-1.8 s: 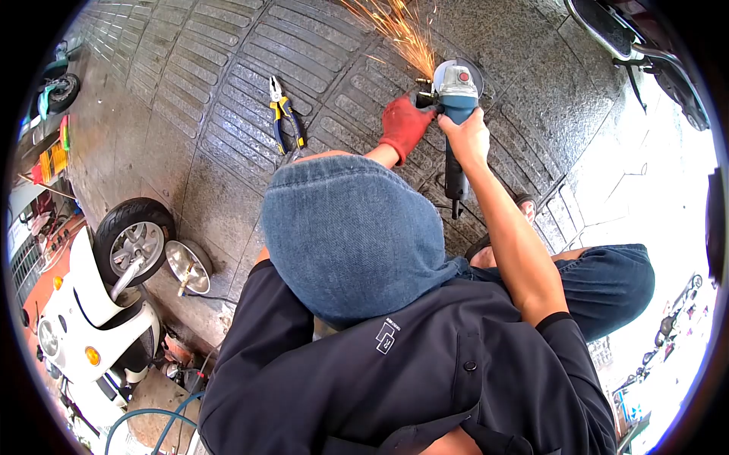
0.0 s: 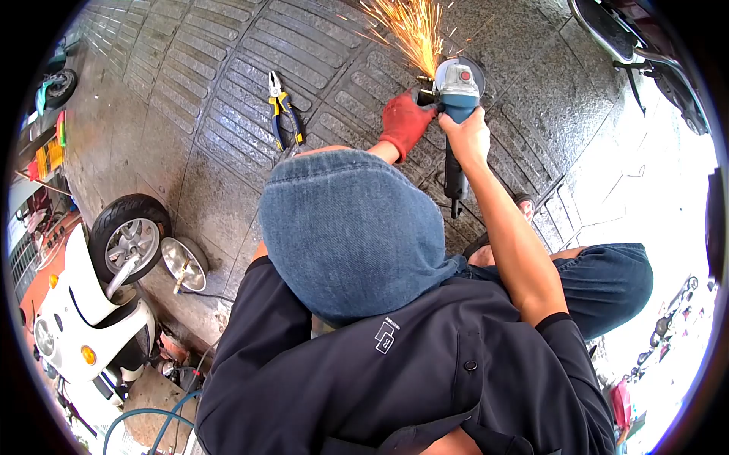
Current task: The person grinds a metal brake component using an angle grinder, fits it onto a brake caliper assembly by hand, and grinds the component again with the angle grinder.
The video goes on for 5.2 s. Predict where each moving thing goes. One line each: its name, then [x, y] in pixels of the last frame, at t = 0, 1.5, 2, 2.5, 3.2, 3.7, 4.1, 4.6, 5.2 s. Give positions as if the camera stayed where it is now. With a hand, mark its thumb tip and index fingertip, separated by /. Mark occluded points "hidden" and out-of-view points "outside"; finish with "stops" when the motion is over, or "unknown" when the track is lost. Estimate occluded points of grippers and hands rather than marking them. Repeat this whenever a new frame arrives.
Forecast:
blue and black angle grinder: hidden [457, 119] [456, 119] [458, 119] [473, 116] [475, 128] [472, 126] stops
left hand: [441, 108]/[426, 98] [438, 109]/[425, 98] [437, 110]/[426, 100] [440, 109]/[425, 98] [428, 110]/[417, 96] [423, 103]/[411, 85] stops

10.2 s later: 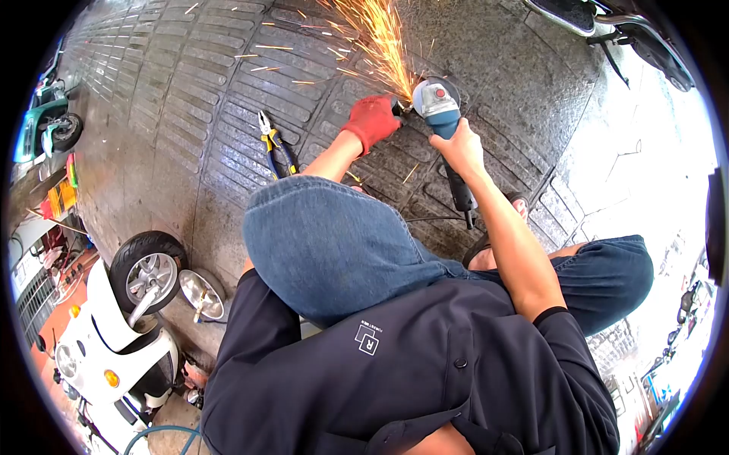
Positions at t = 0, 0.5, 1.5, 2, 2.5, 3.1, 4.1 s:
blue and black angle grinder: [447, 132] [441, 132] [447, 132] [446, 132] [446, 132] [443, 131] [445, 101]
small dark metal brake component: [401, 107] [398, 108] [399, 107] [398, 107] [398, 105] [398, 106] [378, 102]
left hand: [399, 121]/[389, 106] [397, 121]/[388, 104] [398, 120]/[387, 103] [397, 120]/[386, 103] [396, 118]/[386, 102] [397, 120]/[386, 102] [402, 174]/[395, 144]
right hand: [434, 138]/[459, 130] [430, 140]/[454, 131] [435, 140]/[458, 131] [435, 139]/[458, 131] [433, 139]/[457, 130] [431, 139]/[455, 130] [434, 83]/[440, 84]

